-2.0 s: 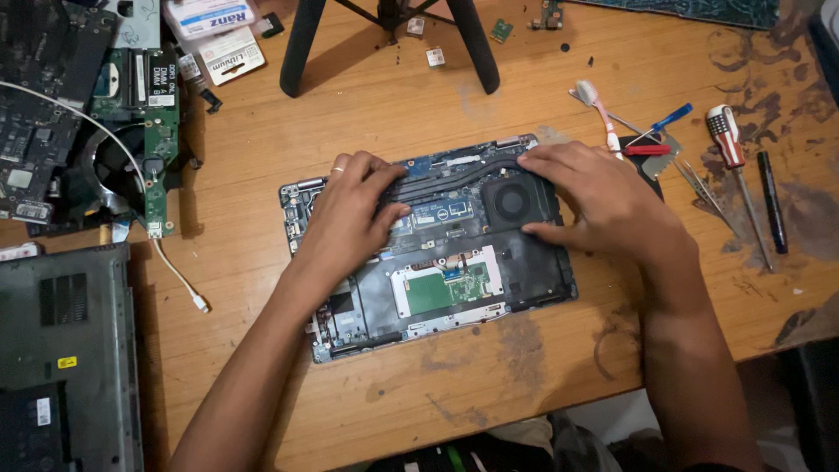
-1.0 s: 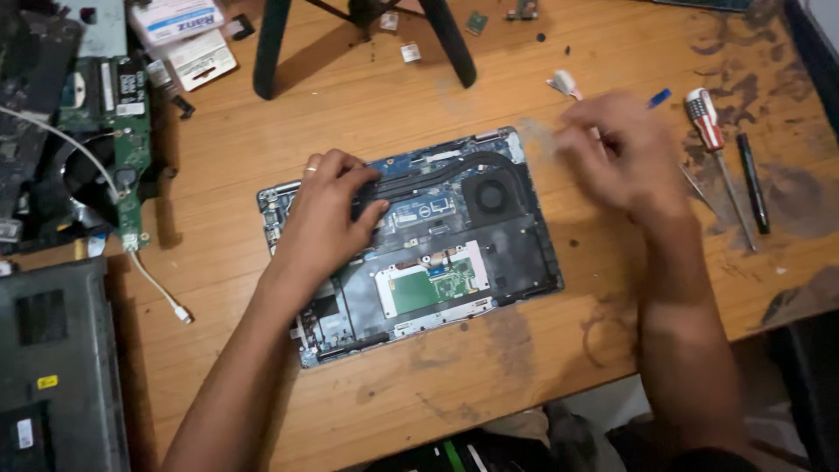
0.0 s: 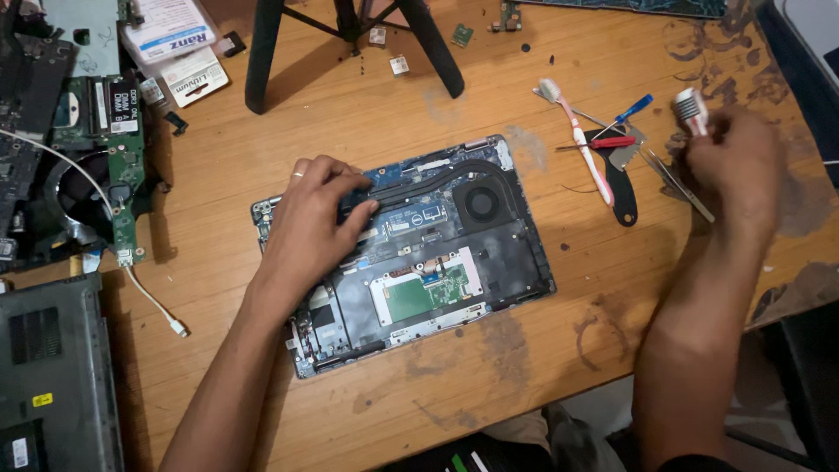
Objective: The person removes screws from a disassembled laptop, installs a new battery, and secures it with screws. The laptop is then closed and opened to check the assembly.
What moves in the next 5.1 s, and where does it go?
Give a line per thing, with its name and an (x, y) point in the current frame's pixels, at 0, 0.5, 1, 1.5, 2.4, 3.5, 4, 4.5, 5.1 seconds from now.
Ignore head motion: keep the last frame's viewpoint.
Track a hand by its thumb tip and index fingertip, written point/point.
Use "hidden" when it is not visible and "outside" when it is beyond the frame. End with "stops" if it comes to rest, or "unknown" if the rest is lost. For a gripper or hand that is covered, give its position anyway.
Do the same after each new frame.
screwdriver with American flag handle: (705, 142) (690, 91) (407, 87) (403, 93) (396, 104) (407, 118) (406, 124) stops
left hand: (374, 208)/(366, 184) (382, 190)/(385, 173) (409, 167)/(410, 153) (408, 174)/(410, 162) (416, 183)/(405, 160) (415, 179)/(404, 149) (405, 168)/(408, 155) (394, 167)/(409, 154) (393, 169)/(410, 156)
right hand: (695, 146)/(705, 126) (677, 105)/(730, 59) (417, 100)/(448, 29) (410, 107)/(435, 48) (409, 130)/(400, 118) (403, 151)/(404, 130) (403, 147)/(408, 133) (417, 138)/(401, 113) (404, 143)/(396, 118)

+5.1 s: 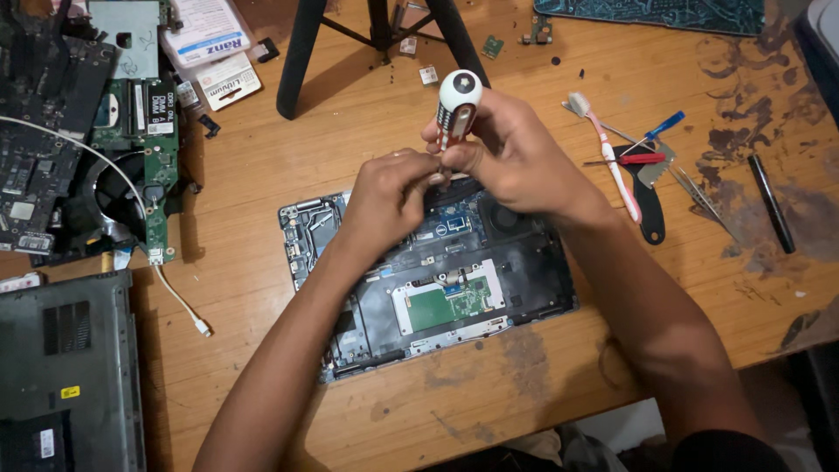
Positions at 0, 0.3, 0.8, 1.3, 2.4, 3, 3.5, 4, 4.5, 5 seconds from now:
screwdriver with American flag handle: (450, 135) (449, 132) (439, 125) (425, 130) (408, 152) (396, 160) (398, 166) (394, 168) (400, 172) (395, 177)
left hand: (425, 178)/(442, 166) (426, 178)/(441, 166) (428, 174)/(437, 162) (413, 193)/(418, 173) (397, 207)/(404, 191) (397, 211)/(417, 199) (395, 211)/(409, 206) (393, 202)/(401, 200) (397, 204)/(401, 207) (393, 202)/(390, 210)
right hand: (442, 153)/(434, 128) (436, 149)/(435, 121) (432, 159)/(425, 127) (414, 168)/(410, 156) (398, 185)/(392, 176) (394, 189)/(384, 178) (393, 200)/(379, 194) (390, 205)/(372, 177) (388, 197)/(380, 169) (392, 199)/(375, 181)

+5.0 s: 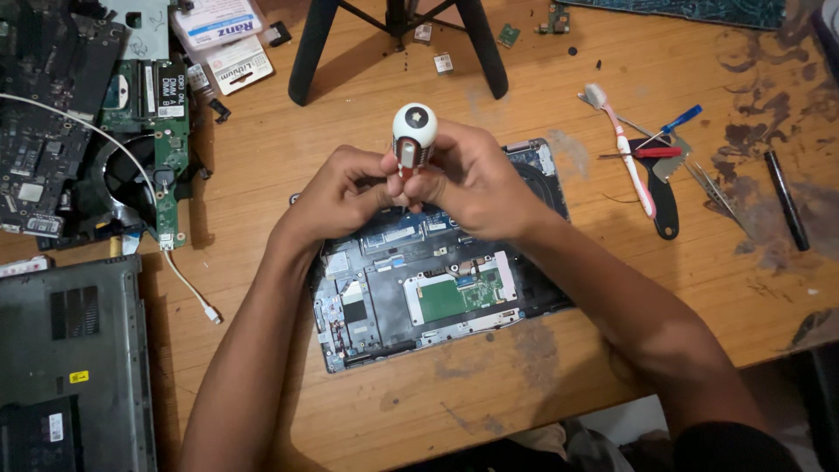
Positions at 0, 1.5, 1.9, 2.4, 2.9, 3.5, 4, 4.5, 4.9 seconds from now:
screwdriver with American flag handle: (409, 163) (472, 131) (471, 136) (476, 144) (480, 142) (469, 149) (474, 146) (483, 149) (474, 147)
left hand: (403, 189)/(400, 198) (455, 187)/(458, 173) (456, 189)/(459, 176) (459, 185)/(475, 171) (471, 196)/(463, 167) (444, 185)/(461, 167) (437, 186)/(465, 179) (444, 189)/(459, 188) (443, 187)/(461, 177)
right hand: (406, 184)/(388, 167) (468, 155)/(466, 145) (472, 152)/(465, 145) (472, 168)/(463, 154) (466, 169)/(469, 146) (463, 173)/(457, 142) (457, 173)/(467, 140) (475, 174)/(464, 166) (464, 170)/(453, 159)

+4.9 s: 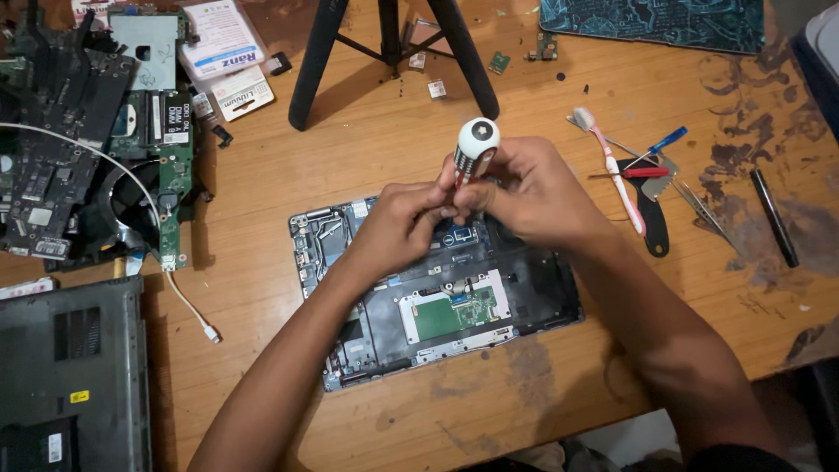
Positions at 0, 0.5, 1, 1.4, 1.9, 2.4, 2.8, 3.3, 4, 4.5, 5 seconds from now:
screwdriver with American flag handle: (467, 174) (442, 149) (411, 147) (407, 144) (396, 157) (387, 152) (383, 146) (380, 145) (389, 150) (389, 154) (390, 157)
left hand: (438, 210)/(456, 201) (436, 194)/(441, 191) (396, 189)/(402, 172) (393, 192)/(398, 176) (394, 205)/(386, 185) (381, 193)/(406, 178) (382, 184)/(395, 188) (388, 182)/(392, 189) (385, 178)/(399, 176) (382, 182)/(395, 189) (386, 182)/(401, 189)
right hand: (457, 197)/(446, 186) (449, 172)/(436, 164) (410, 165)/(397, 154) (400, 167)/(391, 158) (400, 180)/(382, 173) (396, 174)/(379, 156) (386, 184)/(370, 138) (383, 186)/(379, 139) (385, 170)/(367, 145) (384, 174)/(375, 156) (379, 178)/(373, 159)

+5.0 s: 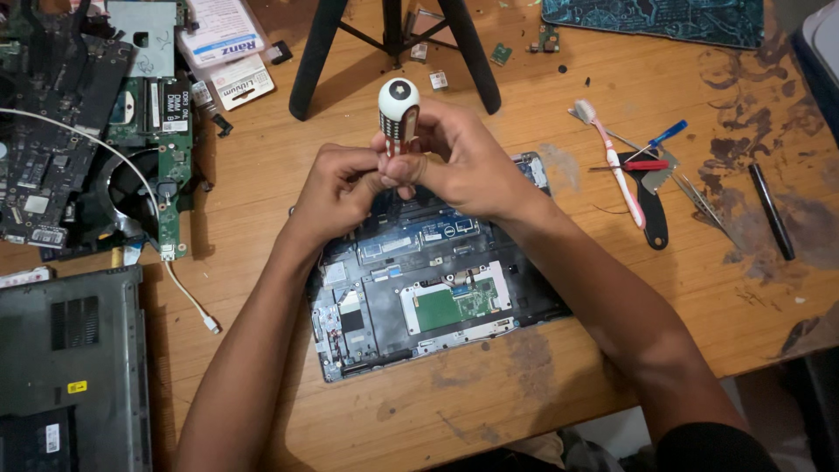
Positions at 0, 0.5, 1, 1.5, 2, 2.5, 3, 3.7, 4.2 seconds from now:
screwdriver with American flag handle: (396, 144) (400, 146) (522, 150) (766, 116) (777, 128) (693, 133) (625, 146) (638, 166) (636, 174)
left hand: (391, 171)/(406, 178) (390, 186)/(402, 184) (431, 195)/(436, 187) (557, 249)/(560, 242) (601, 256)/(602, 255) (505, 209)/(506, 196) (464, 188)/(468, 178) (468, 190)/(475, 188) (467, 189)/(478, 190)
right hand: (385, 165)/(379, 147) (394, 171)/(385, 148) (476, 184)/(473, 180) (725, 106)/(706, 115) (732, 116)/(712, 117) (661, 147)/(632, 150) (592, 154)/(569, 161) (595, 174)/(581, 174) (590, 180)/(576, 175)

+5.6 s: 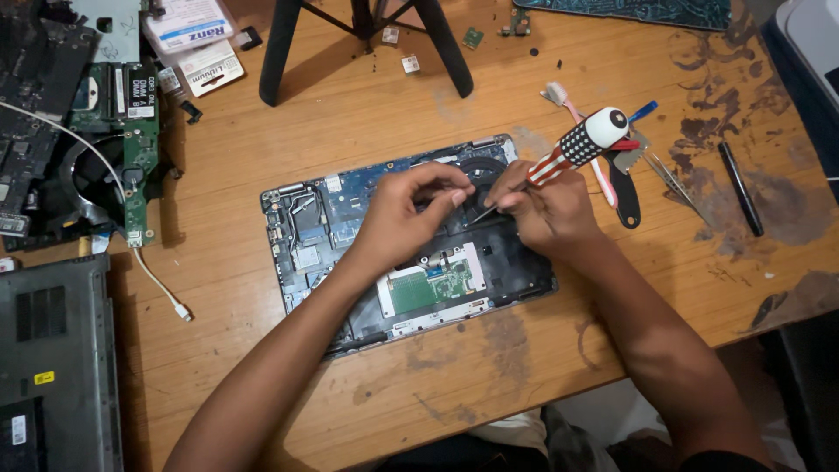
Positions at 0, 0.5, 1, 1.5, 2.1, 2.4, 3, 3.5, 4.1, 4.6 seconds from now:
screwdriver with American flag handle: (540, 176) (534, 173) (496, 160) (499, 170) (509, 183) (519, 185) (513, 179) (757, 99) (802, 113) (803, 115)
left hand: (461, 196)/(465, 186) (471, 211)/(475, 199) (476, 210)/(486, 201) (475, 210)/(481, 200) (465, 214)/(485, 207) (467, 215)/(488, 208) (460, 217)/(489, 206) (477, 198)/(476, 191) (580, 251)/(578, 248) (601, 302)/(594, 294)
right hand: (496, 193)/(506, 198) (485, 201)/(495, 201) (490, 197)/(487, 174) (493, 206)/(485, 184) (483, 207)/(487, 199) (505, 209)/(499, 175) (501, 208)/(495, 180) (691, 103)/(686, 112) (768, 81)/(764, 85) (765, 84)/(766, 90)

